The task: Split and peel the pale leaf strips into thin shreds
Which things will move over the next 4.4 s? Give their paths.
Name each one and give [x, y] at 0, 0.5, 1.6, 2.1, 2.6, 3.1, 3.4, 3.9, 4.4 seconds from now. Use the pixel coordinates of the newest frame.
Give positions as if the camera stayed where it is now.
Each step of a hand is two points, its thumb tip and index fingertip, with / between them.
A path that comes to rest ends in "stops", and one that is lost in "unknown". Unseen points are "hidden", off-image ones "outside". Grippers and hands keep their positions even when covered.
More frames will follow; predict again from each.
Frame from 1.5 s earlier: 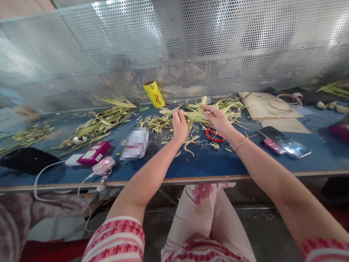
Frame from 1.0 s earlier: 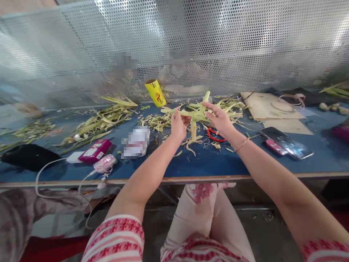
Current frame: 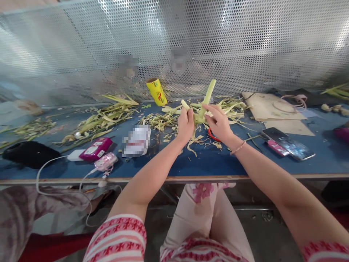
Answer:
pale green leaf strip bunch: [200, 115] [196, 117] [195, 117] [196, 116] [203, 115] [205, 113] stops
left hand: [193, 108]/[191, 115] [183, 107]/[184, 112] [174, 107]/[178, 112] [187, 107]/[186, 112] [200, 116]/[198, 117] [199, 117]/[203, 114] [201, 120]/[202, 116] [200, 118]/[200, 121] [199, 122]/[202, 114]
right hand: [207, 115]/[199, 105] [204, 118]/[196, 107] [206, 118]/[203, 98] [201, 119]/[194, 109] [204, 117]/[199, 106] [208, 114]/[205, 101] [213, 112]/[210, 96] [208, 116]/[204, 102] [209, 115]/[207, 98]

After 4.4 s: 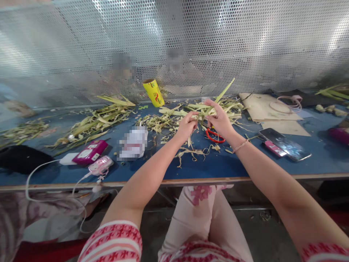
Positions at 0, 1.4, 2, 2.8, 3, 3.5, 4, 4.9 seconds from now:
pale green leaf strip bunch: [204, 113] [197, 121] [194, 118] [192, 117] [196, 117] [199, 113] [200, 113] [198, 115]
left hand: [196, 124]/[200, 115] [199, 115]/[196, 121] [188, 108]/[187, 115] [182, 104]/[183, 110] [193, 108]/[192, 115] [196, 118]/[195, 115] [198, 117]/[197, 115] [196, 106]/[195, 119]
right hand: [206, 116]/[204, 100] [197, 129]/[191, 111] [198, 127]/[192, 107] [196, 125]/[191, 109] [197, 120]/[193, 111] [201, 118]/[201, 110] [201, 116]/[203, 109] [203, 119]/[201, 114]

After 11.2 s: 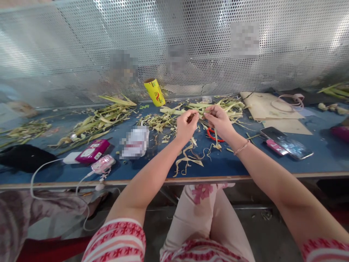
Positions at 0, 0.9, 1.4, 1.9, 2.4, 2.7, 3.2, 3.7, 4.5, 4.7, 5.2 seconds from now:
right hand: [202, 113]/[207, 111] [203, 118]/[205, 118] [203, 119]/[202, 121] [201, 118]/[198, 119] [201, 118]/[203, 121] [204, 117]/[204, 119] [204, 118]/[203, 119] [204, 118]/[204, 119] [200, 114]/[200, 118] [200, 114]/[200, 112] [204, 111]/[207, 112]

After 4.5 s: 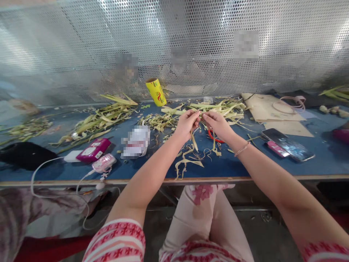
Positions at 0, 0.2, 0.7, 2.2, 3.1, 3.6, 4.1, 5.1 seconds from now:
left hand: [201, 111]/[197, 116] [202, 113]/[199, 114] [201, 113]/[199, 115] [205, 116]/[205, 122] [199, 113]/[194, 120] [201, 114]/[195, 120] [201, 115]/[195, 120] [199, 115]/[191, 122]
right hand: [201, 115]/[201, 118] [202, 114]/[201, 112] [205, 111]/[208, 113] [211, 107]/[212, 111] [194, 191]/[185, 180] unknown

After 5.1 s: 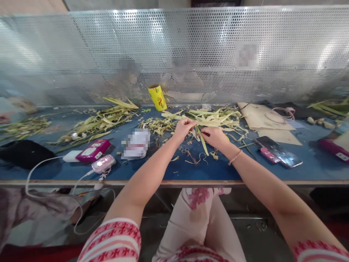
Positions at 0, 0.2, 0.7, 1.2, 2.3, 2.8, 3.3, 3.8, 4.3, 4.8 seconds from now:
pale green leaf strip bunch: [197, 127] [200, 129] [204, 125] [203, 127] [202, 127] [203, 129] [206, 126] [203, 127] [206, 130] [206, 131]
left hand: [198, 121]/[191, 127] [201, 125]/[194, 129] [203, 130]/[204, 129] [206, 132]/[206, 129] [202, 126]/[198, 128] [200, 127]/[200, 128] unknown
right hand: [201, 133]/[201, 137] [201, 131]/[201, 131] [205, 123]/[212, 131] [206, 125]/[211, 131] [207, 129]/[206, 130] [203, 131]/[207, 134] [205, 128]/[204, 128] [204, 128]/[206, 129] [210, 120]/[211, 121] [218, 114]/[215, 109]

